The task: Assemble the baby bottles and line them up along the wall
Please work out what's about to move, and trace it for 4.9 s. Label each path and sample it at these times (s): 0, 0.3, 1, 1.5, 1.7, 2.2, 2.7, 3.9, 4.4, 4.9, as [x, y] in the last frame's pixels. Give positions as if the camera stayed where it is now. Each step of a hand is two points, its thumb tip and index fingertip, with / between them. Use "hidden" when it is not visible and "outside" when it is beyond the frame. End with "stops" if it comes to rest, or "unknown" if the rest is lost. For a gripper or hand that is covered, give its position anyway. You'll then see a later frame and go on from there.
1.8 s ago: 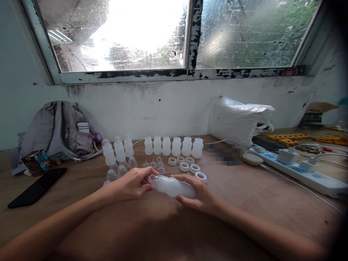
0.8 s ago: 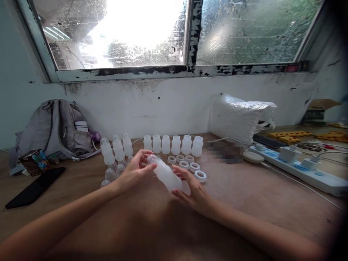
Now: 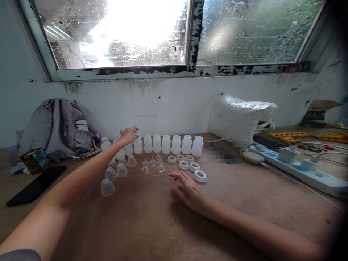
white screw ring: [200, 175] [200, 175] [199, 175] [199, 175] [189, 172] [167, 185] [165, 188] [166, 190] [166, 185] [160, 175]
clear silicone nipple: [145, 169] [145, 169] [145, 169] [167, 183] [167, 191] [164, 185] [164, 188] [164, 190] [165, 185] [160, 175]
left hand: [139, 136]/[138, 131] [139, 136]/[138, 129] [147, 171]/[147, 167] [169, 187]/[169, 182] [168, 194]/[170, 187] [164, 199]/[168, 173] [157, 184]/[163, 172] [167, 188]/[166, 185] [165, 174]/[164, 176] [161, 170]/[163, 166]
right hand: [176, 189]/[168, 177] [176, 190]/[168, 178] [187, 172]/[183, 164] [198, 176]/[198, 172] [190, 175]/[190, 170] [172, 192]/[168, 179] [171, 193]/[164, 183] [169, 197]/[165, 185] [166, 187]/[165, 183] [161, 173]/[160, 173]

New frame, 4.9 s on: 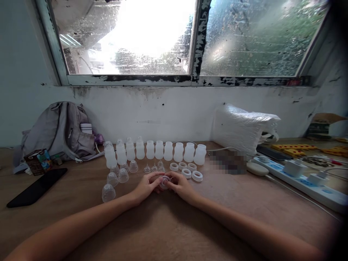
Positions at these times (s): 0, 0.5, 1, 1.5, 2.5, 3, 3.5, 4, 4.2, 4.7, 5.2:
frosted baby bottle body: [150, 149] [150, 149] [150, 149] [150, 149] [150, 149] [150, 149] [151, 151] [152, 152] [151, 180] [152, 181] [160, 186]
white screw ring: [164, 182] [164, 179] [164, 181] [163, 181] [155, 177] [178, 177] [177, 175] [177, 174] [176, 176] [173, 179] [173, 183]
clear silicone nipple: [164, 183] [164, 181] [164, 182] [163, 181] [160, 178] [171, 177] [182, 177] [182, 176] [181, 177] [179, 179] [179, 182]
left hand: [164, 178]/[166, 173] [165, 181]/[164, 173] [165, 184]/[165, 176] [165, 185]/[164, 177] [155, 169]/[159, 172] [177, 176]/[177, 174] [154, 146]/[152, 144] [152, 148]/[152, 149] [151, 170]/[152, 171] [160, 188]/[154, 165] [162, 195]/[161, 180]
right hand: [164, 181]/[163, 180] [164, 179]/[164, 178] [166, 181]/[164, 179] [164, 182]/[162, 178] [161, 177]/[163, 184] [181, 181]/[186, 188] [183, 178]/[186, 185] [184, 178]/[185, 182] [184, 179]/[183, 182] [182, 181]/[180, 183] [182, 183]/[179, 181]

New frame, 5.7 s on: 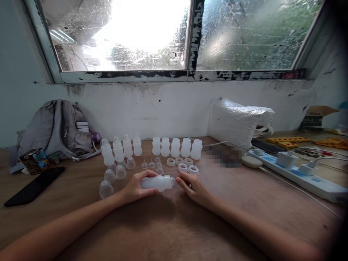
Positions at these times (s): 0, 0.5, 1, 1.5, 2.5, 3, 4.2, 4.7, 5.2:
frosted baby bottle body: [154, 183] [152, 187] [155, 193] [158, 190] [175, 190] [173, 185] [175, 196] [176, 201] [178, 201]
white screw ring: [168, 183] [167, 184] [169, 190] [169, 185] [165, 174] [164, 171] [157, 185] [158, 190] [159, 192]
clear silicone nipple: [173, 181] [173, 183] [176, 190] [170, 182] [161, 169] [160, 166] [151, 181] [152, 186] [153, 188]
clear dome cap: [105, 190] [105, 190] [105, 190] [105, 190] [105, 190] hidden [147, 180] [148, 186] [150, 189]
left hand: [157, 192]/[157, 178] [156, 193]/[157, 179] [158, 201]/[159, 184] [157, 202]/[162, 182] [136, 201]/[141, 188] unknown
right hand: [177, 179]/[180, 186] [174, 184]/[173, 178] [169, 196]/[166, 185] [171, 186]/[170, 176] [169, 189]/[169, 174] [170, 187]/[171, 172] [171, 195]/[165, 187] [171, 196]/[165, 195] [172, 195]/[167, 195]

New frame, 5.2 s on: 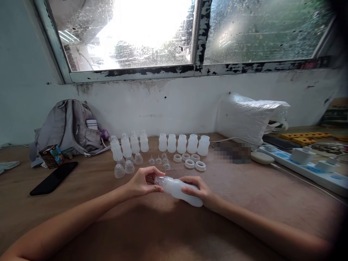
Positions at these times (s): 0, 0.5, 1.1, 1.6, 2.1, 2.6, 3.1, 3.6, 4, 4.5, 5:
frosted baby bottle body: [186, 193] [169, 169] [155, 143] stops
white screw ring: [169, 184] [161, 156] hidden hidden [152, 136] stops
white screw ring: [189, 164] [189, 164] [189, 164] [189, 164] [189, 164] [186, 171] [177, 176] [177, 178] [176, 178] [172, 175] [172, 178]
clear silicone nipple: [166, 165] [166, 165] [166, 165] [166, 165] [168, 167] [175, 181] [175, 179] [176, 180] [176, 179] [175, 176] [177, 179]
clear dome cap: [160, 181] [157, 148] [155, 132] [154, 132] stops
left hand: [164, 192]/[164, 177] [163, 153]/[161, 143] [157, 134]/[157, 129] [159, 134]/[159, 127] [169, 173]/[171, 166] [175, 187]/[181, 180] [169, 171]/[170, 172] [171, 176]/[173, 175] [172, 176]/[173, 176] [176, 188]/[176, 169] [175, 186]/[175, 174]
right hand: [181, 188]/[176, 188] [179, 176]/[174, 169] [180, 175]/[177, 174] [181, 176]/[178, 176] [189, 170]/[188, 164] [184, 172]/[183, 168] [180, 179]/[178, 173] [176, 185]/[174, 171] [175, 181]/[175, 176] [177, 176]/[178, 176] [180, 181]/[178, 183]

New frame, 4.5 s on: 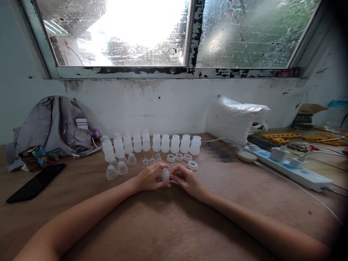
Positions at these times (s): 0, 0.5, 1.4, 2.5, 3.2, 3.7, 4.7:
frosted baby bottle body: [157, 143] [157, 143] [157, 143] [158, 148] [161, 169] [162, 174] [160, 177]
white screw ring: [166, 175] [166, 178] [165, 180] [169, 173] [175, 165] [173, 170] [170, 169]
clear silicone nipple: [169, 176] [171, 179] [170, 181] [175, 171] [181, 165] [179, 169] [176, 166]
left hand: [170, 187]/[170, 169] [169, 186]/[169, 174] [164, 187]/[167, 174] [156, 141]/[158, 140] [162, 180]/[162, 154] [164, 184]/[170, 166] [165, 183]/[166, 171]
right hand: [171, 176]/[172, 175] [174, 181]/[172, 183] [173, 183]/[177, 189] [177, 171]/[177, 175] [184, 163]/[183, 164] [182, 166]/[183, 172] [177, 176]/[178, 167]

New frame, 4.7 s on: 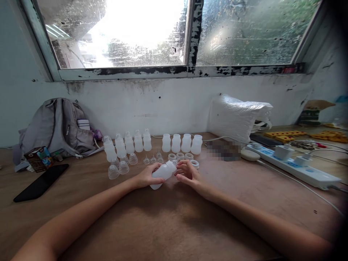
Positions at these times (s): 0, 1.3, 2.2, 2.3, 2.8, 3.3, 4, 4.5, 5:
frosted baby bottle body: [161, 176] [161, 180] [173, 175] [173, 174] [178, 169] [178, 169] [179, 170] [181, 172] [190, 179]
white screw ring: [171, 167] [175, 172] [173, 165] [173, 165] [165, 160] [162, 162] [163, 164] [165, 170] [173, 179]
clear silicone nipple: [176, 165] [181, 171] [173, 163] [173, 162] [160, 157] [157, 159] [158, 163] [160, 170] hidden
clear dome cap: [133, 159] [133, 159] [133, 159] [133, 159] [133, 158] [153, 157] [157, 162] [158, 170] [164, 179]
left hand: [165, 182]/[167, 170] [166, 181]/[170, 177] [170, 186]/[169, 173] [169, 187]/[169, 175] [136, 156]/[135, 153] [153, 151]/[151, 157] [158, 157]/[154, 162] [164, 180]/[163, 166] [173, 191]/[169, 175]
right hand: [178, 175]/[179, 166] [177, 174]/[172, 167] [171, 187]/[166, 175] [170, 186]/[168, 174] [177, 169]/[176, 163] [179, 171]/[178, 165] [180, 170]/[179, 165] [183, 163]/[181, 168] [194, 167]/[190, 172]

